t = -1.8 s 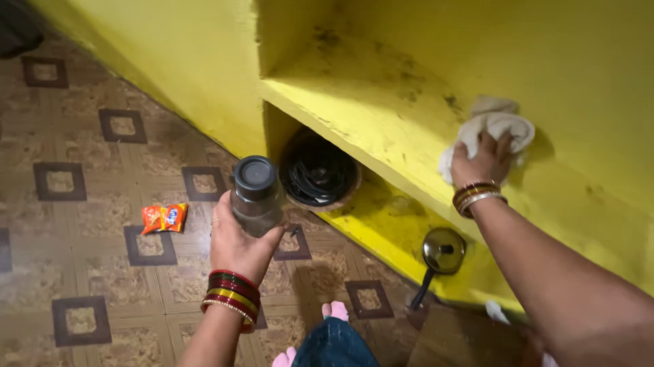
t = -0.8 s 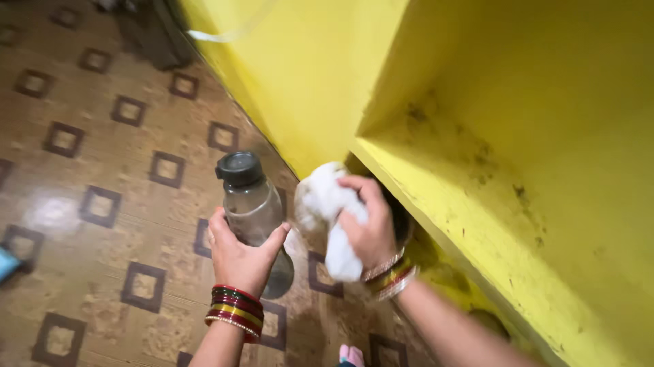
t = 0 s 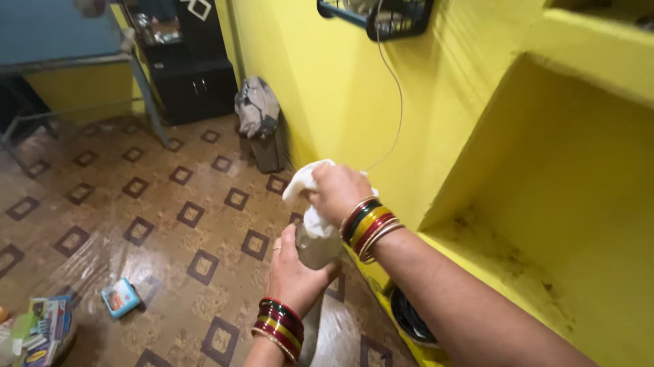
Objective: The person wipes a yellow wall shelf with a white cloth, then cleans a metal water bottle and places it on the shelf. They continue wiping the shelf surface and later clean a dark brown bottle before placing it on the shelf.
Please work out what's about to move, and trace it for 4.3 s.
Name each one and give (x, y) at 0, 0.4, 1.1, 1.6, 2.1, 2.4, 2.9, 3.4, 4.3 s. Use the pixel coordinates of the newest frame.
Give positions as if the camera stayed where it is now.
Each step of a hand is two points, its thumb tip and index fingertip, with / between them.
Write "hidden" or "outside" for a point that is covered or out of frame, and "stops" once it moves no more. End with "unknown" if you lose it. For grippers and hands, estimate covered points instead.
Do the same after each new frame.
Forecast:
white cloth with striped border: (315, 194) (313, 209) (209, 159) (184, 289) (212, 267) (245, 255) (270, 233) (282, 176) (295, 260)
grey water bottle with black cap: (317, 245) (297, 240) (190, 213) (110, 212) (133, 201) (138, 198) (190, 213) (285, 279) (265, 243)
left hand: (336, 263)/(290, 220) (311, 258)/(270, 217) (183, 206)/(194, 182) (86, 195)/(90, 166) (166, 210)/(153, 193) (182, 191)/(117, 187) (207, 198)/(164, 197) (263, 227)/(270, 208) (258, 249)/(263, 236)
right hand: (310, 195)/(318, 188) (297, 194)/(320, 184) (210, 131)/(201, 143) (158, 284)/(170, 254) (183, 296)/(207, 235) (263, 232)/(233, 242) (285, 240)/(272, 235) (283, 204)/(292, 161) (320, 328)/(300, 278)

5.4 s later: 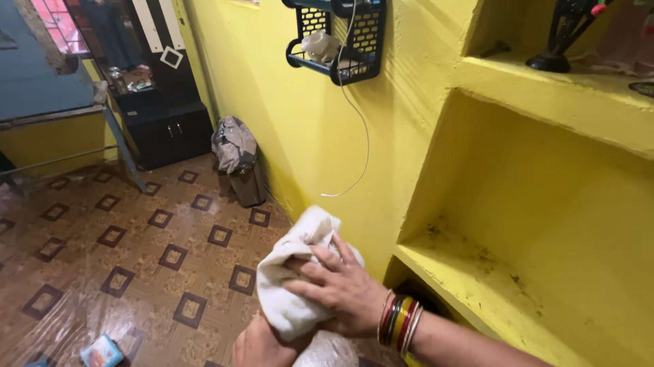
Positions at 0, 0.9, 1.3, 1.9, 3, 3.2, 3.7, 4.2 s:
white cloth with striped border: (296, 273) (302, 264) (313, 305) (394, 324) (451, 277) (451, 270) (460, 245) (453, 242)
grey water bottle with black cap: (296, 331) (270, 268) (266, 266) (369, 273) (456, 237) (459, 229) (468, 207) (470, 196)
left hand: (316, 330)/(282, 288) (283, 285)/(267, 273) (260, 256)/(257, 253) (377, 297)/(355, 267) (455, 279)/(430, 242) (453, 271)/(433, 240) (461, 254)/(435, 244) (446, 258)/(427, 257)
right hand: (314, 328)/(284, 281) (293, 275)/(300, 241) (316, 305)/(319, 322) (380, 323)/(386, 280) (438, 269)/(454, 262) (439, 266)/(455, 251) (448, 242)/(466, 233) (450, 229)/(463, 228)

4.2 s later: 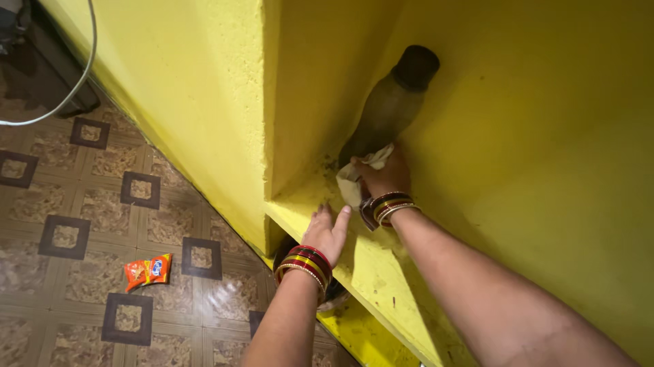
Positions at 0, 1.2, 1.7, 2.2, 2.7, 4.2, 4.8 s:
white cloth with striped border: (358, 181) (272, 311) outside outside outside outside hidden
left hand: (347, 209)/(323, 202) outside outside outside outside outside unknown
right hand: (353, 162)/(372, 158) (307, 323)/(279, 287) outside outside outside outside unknown

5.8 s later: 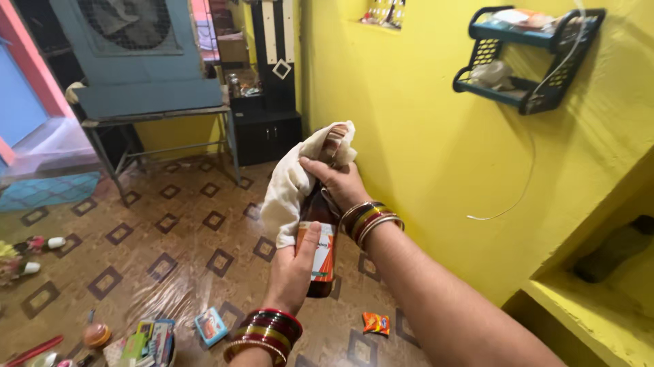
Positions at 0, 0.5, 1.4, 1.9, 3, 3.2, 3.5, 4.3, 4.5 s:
white cloth with striped border: (294, 183) (308, 179) (353, 183) (360, 184) (354, 204) (372, 231) (362, 271) (386, 272) (387, 278)
dark brown bottle with orange label: (318, 243) (273, 191) (313, 233) (333, 242) (321, 261) (306, 261) (314, 259) (332, 256) (345, 256)
pink bottle cap: hidden hidden hidden hidden hidden hidden (337, 226) (364, 231) (374, 236)
left hand: (313, 225)/(318, 232) (259, 177)/(266, 175) (318, 212)/(319, 207) (327, 214)/(344, 224) (314, 233)/(335, 240) (298, 233)/(326, 226) (309, 231)/(331, 231) (344, 279)/(332, 240) (348, 276)/(341, 237)
right hand: (305, 157)/(307, 145) (307, 189)/(305, 178) (347, 185)/(334, 188) (348, 192)/(346, 188) (373, 193)/(360, 196) (371, 201)/(358, 196) (347, 234)/(332, 216) (366, 238)/(365, 227) (373, 238)/(375, 238)

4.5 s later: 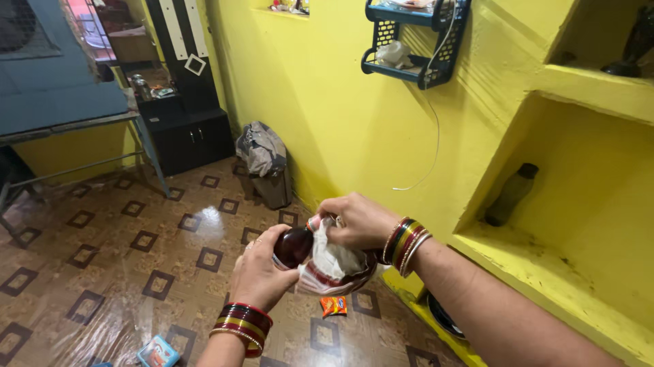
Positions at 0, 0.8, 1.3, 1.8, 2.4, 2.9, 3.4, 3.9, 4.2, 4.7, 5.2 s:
white cloth with striped border: (335, 261) (349, 282) (365, 283) (383, 275) (383, 257) (394, 252) (400, 262) (391, 262) (394, 269) (401, 284) (407, 280)
dark brown bottle with orange label: (292, 247) (306, 254) (321, 253) (349, 247) (346, 226) (355, 216) (358, 220) (360, 225) (355, 230) (354, 248) (369, 242)
pink bottle cap: (315, 221) hidden hidden hidden hidden (387, 197) (387, 203) (387, 209) (387, 212) (391, 217) (396, 221)
left hand: (299, 266)/(287, 228) (318, 274)/(303, 232) (333, 271)/(323, 229) (352, 258)/(352, 224) (362, 237)/(350, 204) (361, 229)/(357, 196) (358, 233)/(362, 200) (362, 230)/(367, 203) (356, 244)/(358, 210) (363, 250)/(373, 221) (369, 255)/(368, 222)
right hand: (317, 224)/(320, 224) (341, 228)/(346, 228) (355, 231)/(359, 226) (381, 227)/(383, 228) (375, 210)/(381, 215) (389, 209)/(381, 213) (389, 206)/(384, 214) (389, 215)/(390, 224) (390, 224)/(384, 226) (389, 230)/(395, 250) (405, 237)/(403, 227)

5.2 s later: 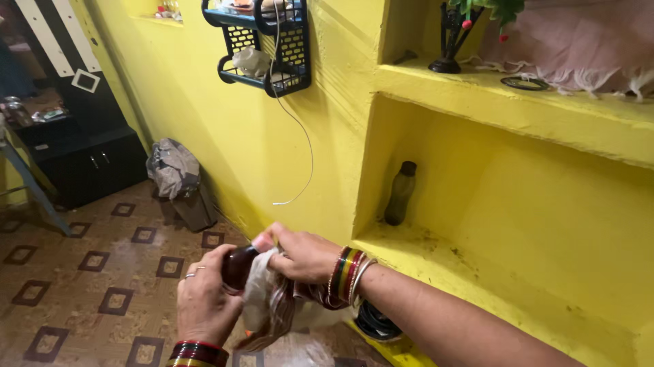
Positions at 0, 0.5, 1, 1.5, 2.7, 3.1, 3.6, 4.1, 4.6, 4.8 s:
white cloth with striped border: (278, 301) (281, 297) (285, 296) (294, 297) (313, 333) (316, 333) (316, 269) (331, 301) (358, 313) (345, 326)
dark brown bottle with orange label: (235, 269) (241, 269) (248, 270) (234, 280) (261, 268) (272, 262) (270, 210) (302, 235) (321, 244) (328, 248)
pink bottle cap: (263, 242) hidden hidden hidden hidden (242, 218) (230, 177) (274, 185) (310, 202) (323, 207)
left hand: (238, 282)/(231, 248) (242, 286)/(239, 246) (256, 283)/(245, 248) (252, 277)/(251, 250) (230, 192)/(248, 201) (274, 224)/(259, 212) (262, 176)/(249, 177) (300, 192)/(293, 190) (332, 210)/(320, 207) (342, 218)/(331, 209)
right hand: (270, 256)/(275, 245) (272, 246)/(279, 242) (279, 252)/(288, 247) (284, 239)/(301, 253) (278, 314)/(277, 271) (282, 311)/(279, 275) (308, 193)/(301, 193) (333, 240)/(323, 248) (348, 268)/(351, 248) (323, 286)/(340, 247)

